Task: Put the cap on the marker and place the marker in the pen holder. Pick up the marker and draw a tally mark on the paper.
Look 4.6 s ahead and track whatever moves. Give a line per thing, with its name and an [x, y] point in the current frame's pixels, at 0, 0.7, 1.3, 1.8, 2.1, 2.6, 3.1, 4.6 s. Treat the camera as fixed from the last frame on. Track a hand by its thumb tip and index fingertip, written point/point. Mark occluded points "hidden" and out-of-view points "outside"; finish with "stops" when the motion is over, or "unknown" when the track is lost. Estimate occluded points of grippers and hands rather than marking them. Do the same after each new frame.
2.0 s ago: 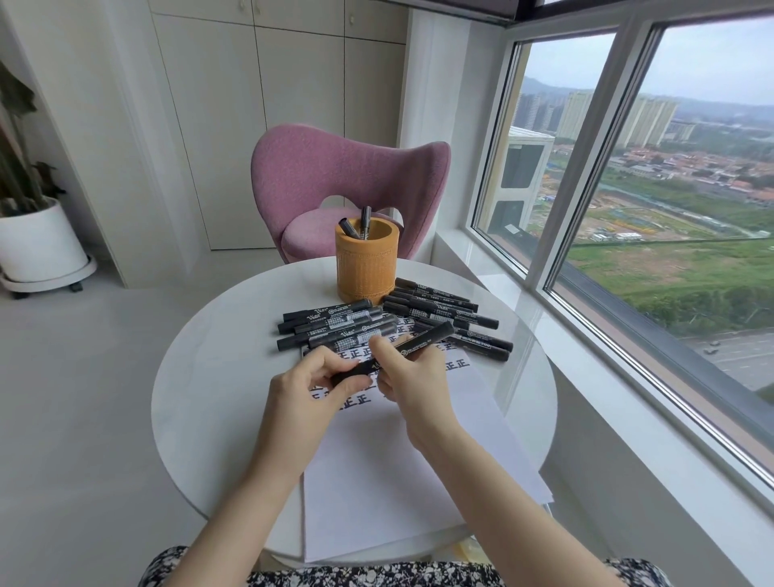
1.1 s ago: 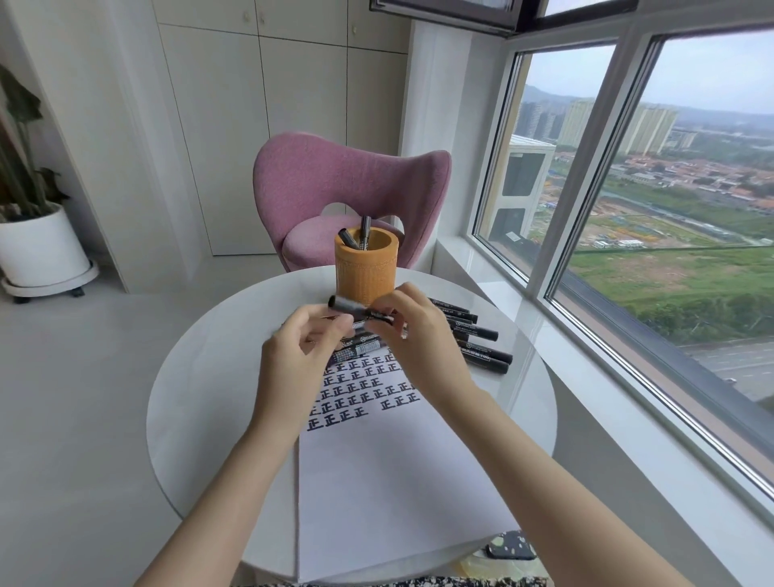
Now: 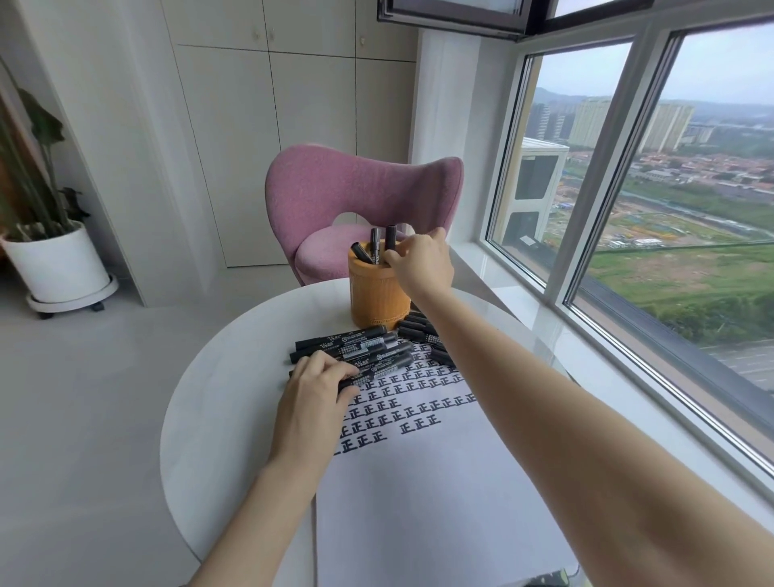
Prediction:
black marker: [373, 373] [367, 361] [424, 375] [460, 371] [496, 373] [496, 377] stops
black marker cap: hidden hidden [386, 402] [366, 407] [354, 410] [360, 417] stops
left hand: [358, 385]/[357, 367] [373, 363]/[374, 349] [404, 387]/[401, 399] [376, 389]/[399, 387] [377, 410]/[374, 397] [379, 417]/[385, 408] stops
right hand: [391, 249]/[401, 252] [407, 329]/[411, 357] [413, 358]/[423, 385] [426, 363]/[461, 390] [466, 366]/[457, 375] [463, 378]/[480, 406] [454, 375]/[478, 409] [461, 386]/[479, 408]

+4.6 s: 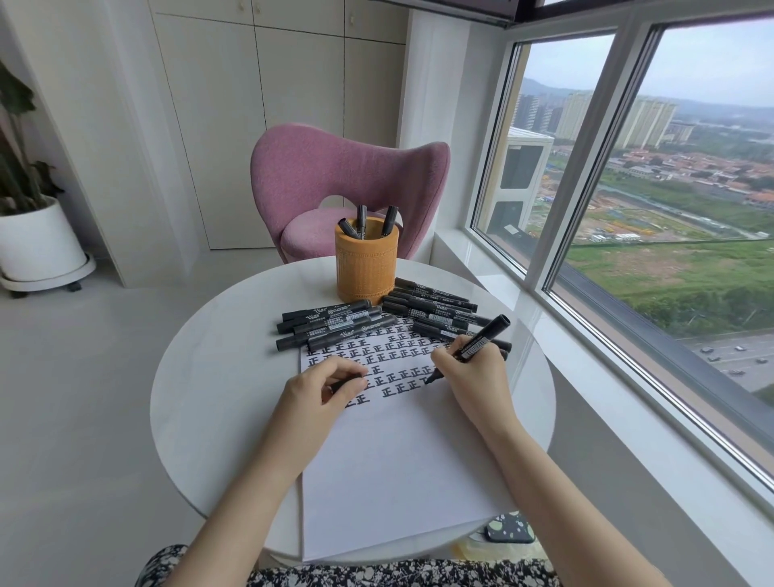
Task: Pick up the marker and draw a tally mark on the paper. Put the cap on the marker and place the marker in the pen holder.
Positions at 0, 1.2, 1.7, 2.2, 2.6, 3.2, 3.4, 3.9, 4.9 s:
black marker: [469, 349] [467, 350] [467, 350] [471, 348] [480, 347] [444, 338] [428, 340] [392, 351] [369, 300]
black marker cap: [343, 384] [344, 384] [343, 384] [344, 384] [347, 380] [349, 370] [348, 369] [350, 369] [348, 293]
left hand: [362, 382]/[368, 375] [362, 382]/[368, 375] [362, 382]/[368, 376] [364, 383]/[369, 377] [363, 380]/[371, 370] [369, 378]/[358, 362] [366, 375]/[357, 359] [364, 379]/[356, 366] [344, 322]/[340, 318]
right hand: [440, 353]/[456, 373] [437, 351]/[452, 368] [439, 355]/[457, 372] [442, 354]/[455, 369] [449, 352]/[461, 365] [410, 326]/[436, 356] [398, 324]/[434, 352] [375, 346]/[398, 367] [371, 313]/[379, 303]

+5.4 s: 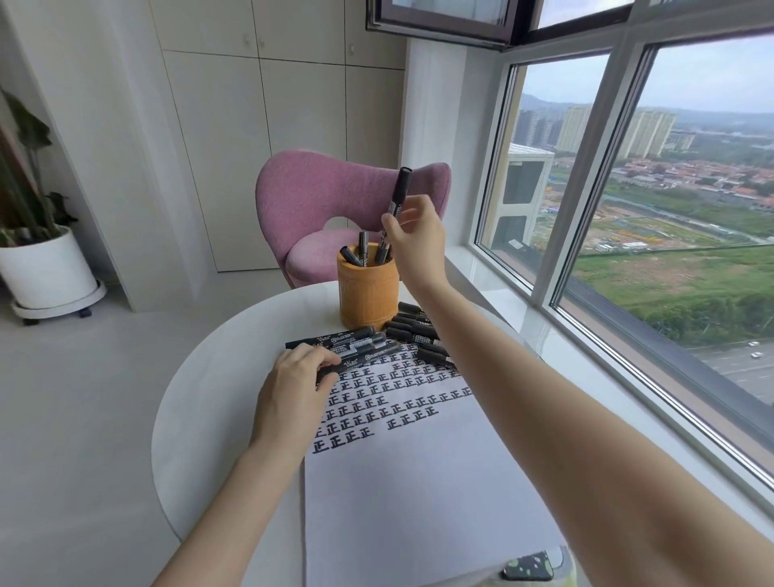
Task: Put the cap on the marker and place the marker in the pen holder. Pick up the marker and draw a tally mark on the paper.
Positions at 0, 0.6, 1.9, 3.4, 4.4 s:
black marker: [394, 212] [386, 244] [392, 251] stops
black marker: [360, 359] [360, 360] [408, 377] [417, 392] [492, 377]
black marker cap: [403, 184] [388, 239] hidden hidden hidden
black marker cap: hidden hidden [377, 393] [368, 420] [345, 412]
left hand: [333, 370]/[340, 356] [339, 369]/[341, 351] [388, 390]/[389, 396] [407, 406]/[402, 410] [366, 408]/[362, 402]
right hand: [388, 214]/[396, 207] [394, 250]/[394, 219] [391, 373]/[398, 392] [405, 376]/[417, 404] [462, 373]/[478, 395]

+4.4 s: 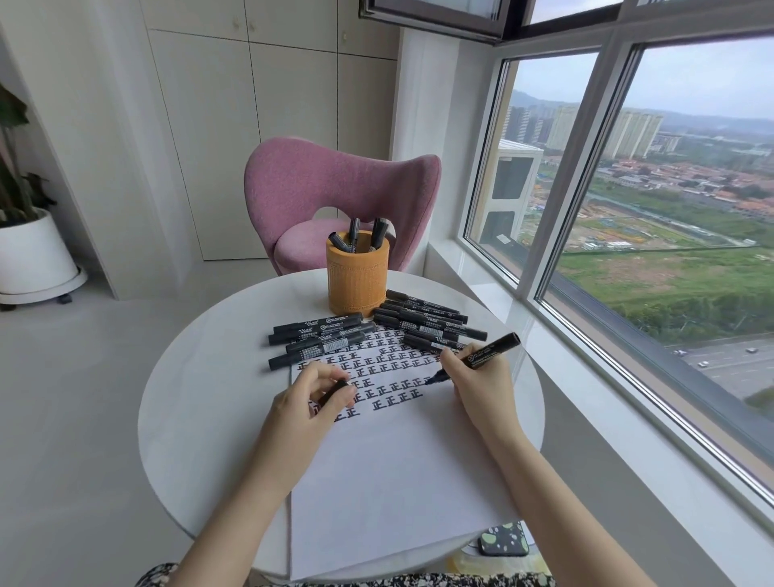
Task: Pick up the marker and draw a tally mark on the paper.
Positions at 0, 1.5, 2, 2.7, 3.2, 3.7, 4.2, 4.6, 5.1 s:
right hand: [446, 356]/[461, 378] [444, 360]/[457, 375] [446, 362]/[458, 375] [446, 363]/[459, 380] [443, 365]/[457, 376] [444, 364]/[455, 379] [449, 365]/[460, 376] [454, 362]/[462, 373] [432, 331]/[464, 368]

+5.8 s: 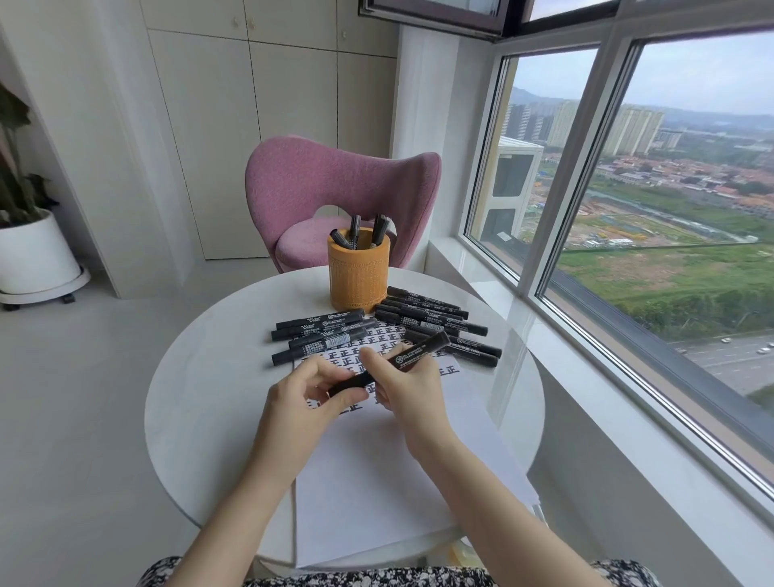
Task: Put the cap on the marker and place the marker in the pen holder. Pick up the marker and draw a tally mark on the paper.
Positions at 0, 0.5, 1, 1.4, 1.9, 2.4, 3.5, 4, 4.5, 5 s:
black marker: [391, 364] [380, 359] [355, 344] [381, 231] [371, 214] [376, 231] stops
black marker: [319, 347] [319, 347] [319, 347] [319, 347] [325, 329] [322, 331] [379, 330] [389, 342] [415, 361] [491, 348]
black marker cap: [348, 385] [338, 377] [328, 346] [381, 202] [374, 198] [379, 223] hidden hidden hidden hidden
black marker cap: hidden hidden hidden hidden hidden hidden [344, 358] [347, 375] [360, 386] [331, 387]
left hand: [365, 395]/[351, 384] [357, 383]/[347, 372] [344, 339]/[344, 340] [324, 343]/[327, 335] [309, 354]/[311, 339] [308, 358]/[304, 338] [362, 353]/[362, 345] [379, 362]/[372, 371] [410, 382]/[399, 365] [351, 382]/[349, 377]
right hand: [366, 355]/[395, 377] [347, 342]/[387, 374] [359, 350]/[361, 333] [377, 237]/[385, 238] [370, 214]/[374, 227] [381, 239]/[388, 250] [386, 320]/[390, 345] [395, 328]/[401, 345] [382, 353]/[408, 364] [443, 334]/[469, 371]

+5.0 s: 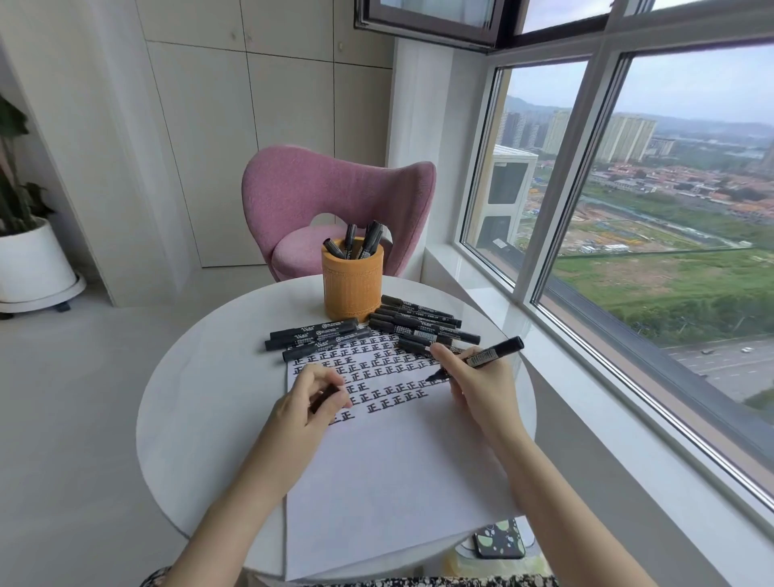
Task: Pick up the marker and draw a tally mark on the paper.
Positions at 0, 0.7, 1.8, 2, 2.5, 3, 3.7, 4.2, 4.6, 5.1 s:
right hand: [434, 343]/[460, 380] [448, 364]/[458, 378] [451, 363]/[462, 375] [448, 364]/[459, 378] [448, 368]/[460, 380] [452, 366]/[464, 376] [446, 366]/[457, 379] [448, 367]/[460, 382] [447, 369]/[459, 379] [455, 368]/[470, 377]

